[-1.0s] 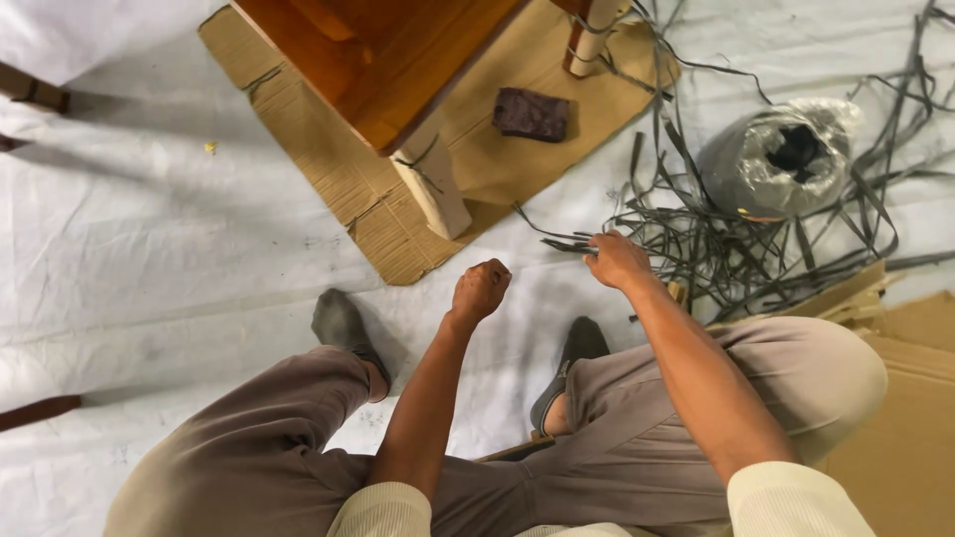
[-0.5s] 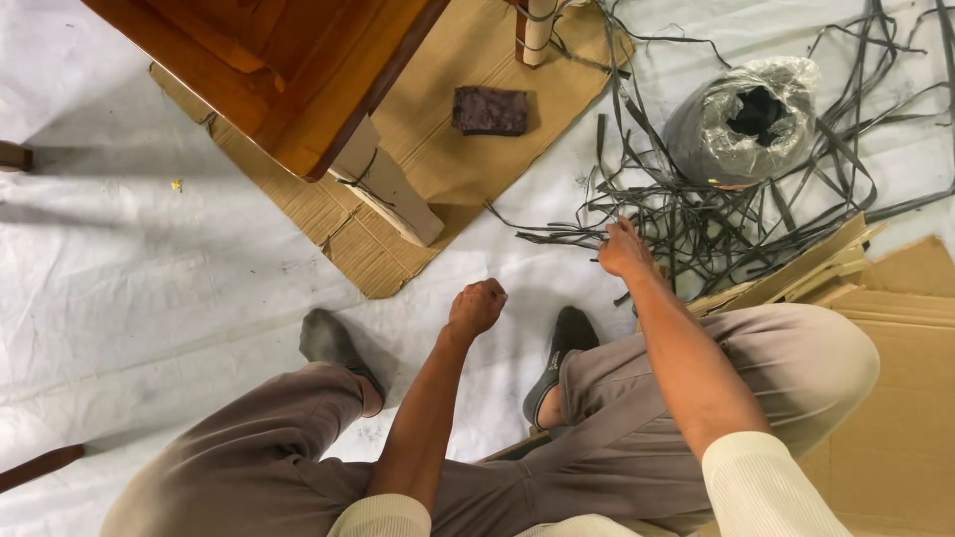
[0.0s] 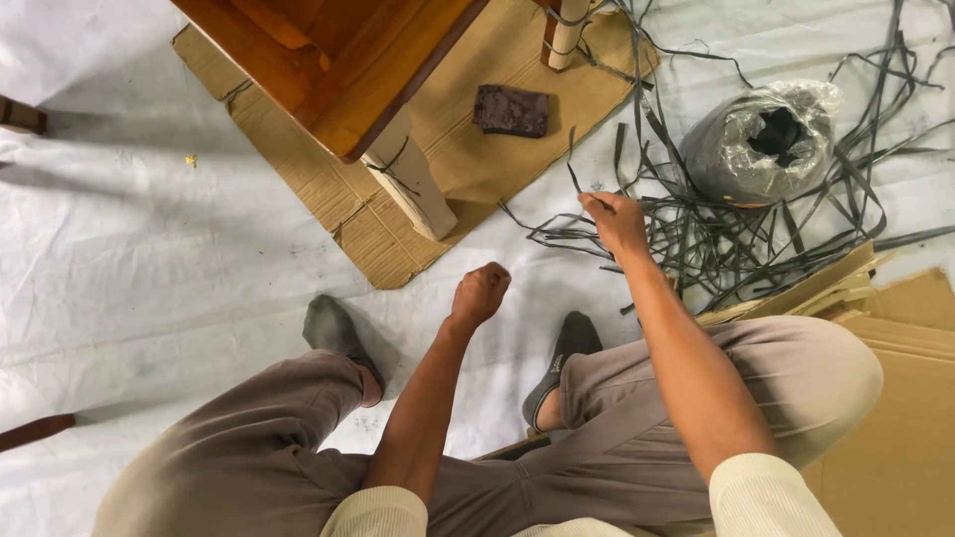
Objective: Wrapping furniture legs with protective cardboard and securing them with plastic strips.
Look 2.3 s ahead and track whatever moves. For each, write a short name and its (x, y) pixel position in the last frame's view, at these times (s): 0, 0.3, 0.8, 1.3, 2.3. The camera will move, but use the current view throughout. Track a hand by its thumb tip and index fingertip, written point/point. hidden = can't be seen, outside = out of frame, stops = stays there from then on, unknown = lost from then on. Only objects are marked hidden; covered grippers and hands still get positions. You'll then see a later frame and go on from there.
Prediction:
black plastic strip: (585, 209) (537, 226) (535, 219) (576, 259) (497, 250)
left hand: (507, 277)/(504, 276) (486, 218)/(490, 227) (502, 240)/(499, 251) (483, 283)/(479, 265) (412, 198)/(359, 151)
right hand: (584, 200)/(585, 200) (534, 209)/(528, 212) (538, 188)/(531, 188) (547, 163)/(545, 153) (429, 181)/(419, 155)

